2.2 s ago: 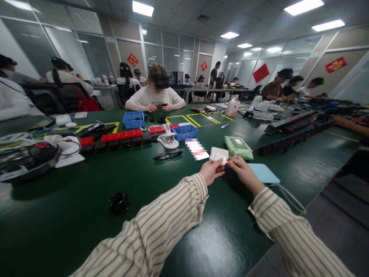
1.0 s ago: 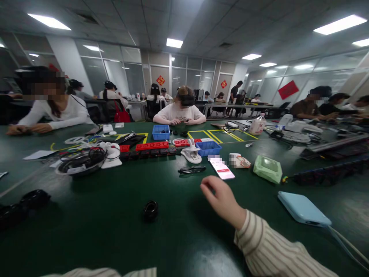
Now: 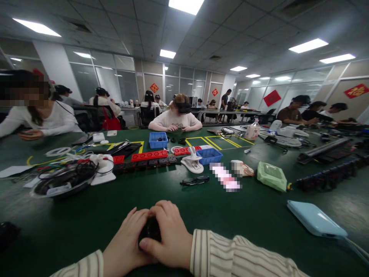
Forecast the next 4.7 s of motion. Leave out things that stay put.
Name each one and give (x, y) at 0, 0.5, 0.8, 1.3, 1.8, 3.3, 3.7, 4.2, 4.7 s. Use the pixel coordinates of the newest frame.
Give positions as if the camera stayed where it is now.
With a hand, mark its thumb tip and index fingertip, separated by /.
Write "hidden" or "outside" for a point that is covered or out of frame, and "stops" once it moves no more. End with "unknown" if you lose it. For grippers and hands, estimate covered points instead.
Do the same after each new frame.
black plastic threaded ring: (151, 227) (155, 225) (157, 223) (150, 232) (157, 225) (151, 248) (148, 253) (152, 247) (151, 247)
black round plastic fitting base: (150, 235) (154, 233) (157, 232) (156, 232) (156, 232) (151, 259) (151, 258) stops
left hand: (153, 251)/(157, 218) (155, 245)/(164, 220) (160, 249)/(163, 213) (153, 242)/(164, 225) (160, 246)/(159, 219) outside/(162, 228) (150, 270)/(159, 242) outside/(156, 234) (150, 276)/(162, 237)
right hand: (139, 247)/(147, 218) (157, 247)/(145, 246) (147, 242)/(154, 214) (158, 243)/(149, 238) (145, 244)/(157, 218) outside/(145, 240) (148, 272)/(143, 257) outside/(150, 237) (152, 276)/(141, 276)

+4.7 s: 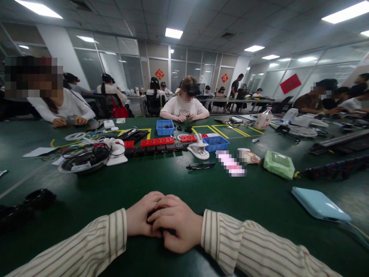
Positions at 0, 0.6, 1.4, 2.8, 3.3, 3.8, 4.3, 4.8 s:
black plastic threaded ring: (162, 215) (161, 215) (163, 214) (164, 225) (163, 215) (163, 225) (162, 217) hidden
left hand: (162, 237)/(171, 209) (161, 229)/(166, 211) (165, 234)/(165, 212) (162, 239)/(173, 208) (165, 235)/(167, 212) (164, 240)/(173, 204) (166, 237)/(169, 211) (160, 237)/(170, 217)
right hand: (163, 235)/(155, 234) (158, 227)/(158, 214) (153, 229)/(163, 211) (160, 239)/(152, 228) (154, 231)/(163, 211) (160, 240)/(155, 226) (149, 238)/(164, 211) (161, 237)/(152, 223)

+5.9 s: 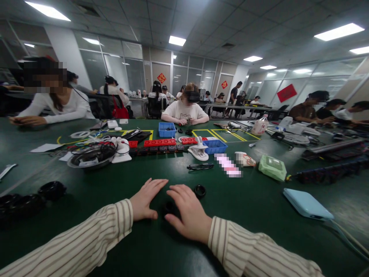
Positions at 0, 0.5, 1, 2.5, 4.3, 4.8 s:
black plastic threaded ring: (199, 191) (199, 191) (199, 191) (238, 174) (244, 183) (244, 183)
black round plastic fitting base: (170, 208) (250, 210) (237, 178) (242, 185) stops
black round fitting with ring: (52, 190) (52, 190) (52, 190) (52, 190) (54, 185) (157, 175)
left hand: (159, 216)/(167, 182) (159, 194)/(166, 183) (165, 198)/(167, 183) unknown
right hand: (170, 213)/(168, 195) (245, 215)/(241, 199) (233, 179)/(235, 171) (236, 176)/(239, 171) (62, 190)/(55, 184) (156, 181)/(153, 172)

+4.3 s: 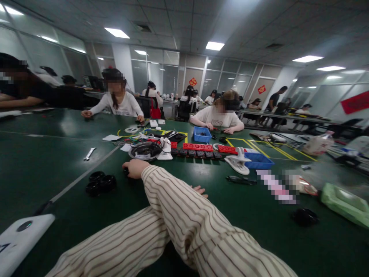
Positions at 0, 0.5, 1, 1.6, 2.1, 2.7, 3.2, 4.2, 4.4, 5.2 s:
black round fitting with ring: (126, 171) (201, 180) (244, 263) (211, 216) (209, 221) (209, 239) (208, 243) (209, 240) (208, 228) (208, 217)
right hand: (129, 176)/(124, 169) (202, 187)/(197, 177) outside/(238, 253) (217, 226)/(210, 206) (213, 224)/(212, 214) (203, 247)/(207, 227) (210, 248)/(210, 233) (211, 244)/(209, 230) (212, 231)/(209, 220) (211, 224)/(210, 206)

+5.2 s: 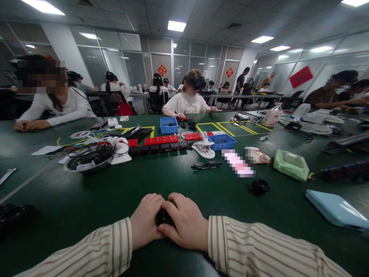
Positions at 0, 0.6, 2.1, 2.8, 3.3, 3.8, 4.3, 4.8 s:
black round fitting with ring: (164, 218) (164, 218) (163, 233) (159, 234) (163, 233) (155, 235) (165, 232) (154, 237)
left hand: (168, 225)/(165, 214) (169, 225)/(164, 213) (166, 256)/(174, 207) (165, 251)/(167, 228) (166, 266)/(169, 211) (163, 253)/(167, 232) (168, 261)/(170, 213) (164, 255)/(173, 225)
right hand: (160, 230)/(162, 207) (159, 229)/(161, 210) (157, 263)/(151, 226) (165, 254)/(152, 246) (156, 264)/(159, 219) (168, 257)/(153, 251) (151, 266)/(159, 219) (167, 258)/(152, 253)

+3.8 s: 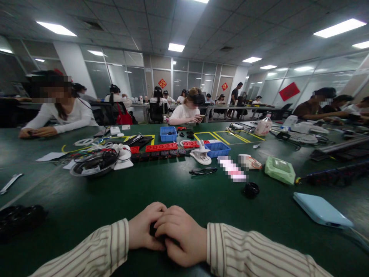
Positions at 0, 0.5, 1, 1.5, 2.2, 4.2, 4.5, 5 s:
black round fitting with ring: (157, 231) (165, 228) (156, 233) (164, 227) (162, 237) (163, 239) (164, 233) (163, 236)
left hand: (163, 249)/(167, 231) (168, 256)/(170, 213) (164, 250)/(173, 223) (168, 253)/(168, 215) (162, 256)/(174, 224) (166, 260)/(175, 224) (166, 259)/(176, 219) (166, 258)/(169, 227)
right hand: (168, 246)/(156, 241) (154, 253)/(161, 215) (168, 249)/(154, 244) (156, 252)/(165, 219) (161, 255)/(157, 241) (162, 253)/(152, 238) (161, 251)/(154, 225) (158, 253)/(157, 234)

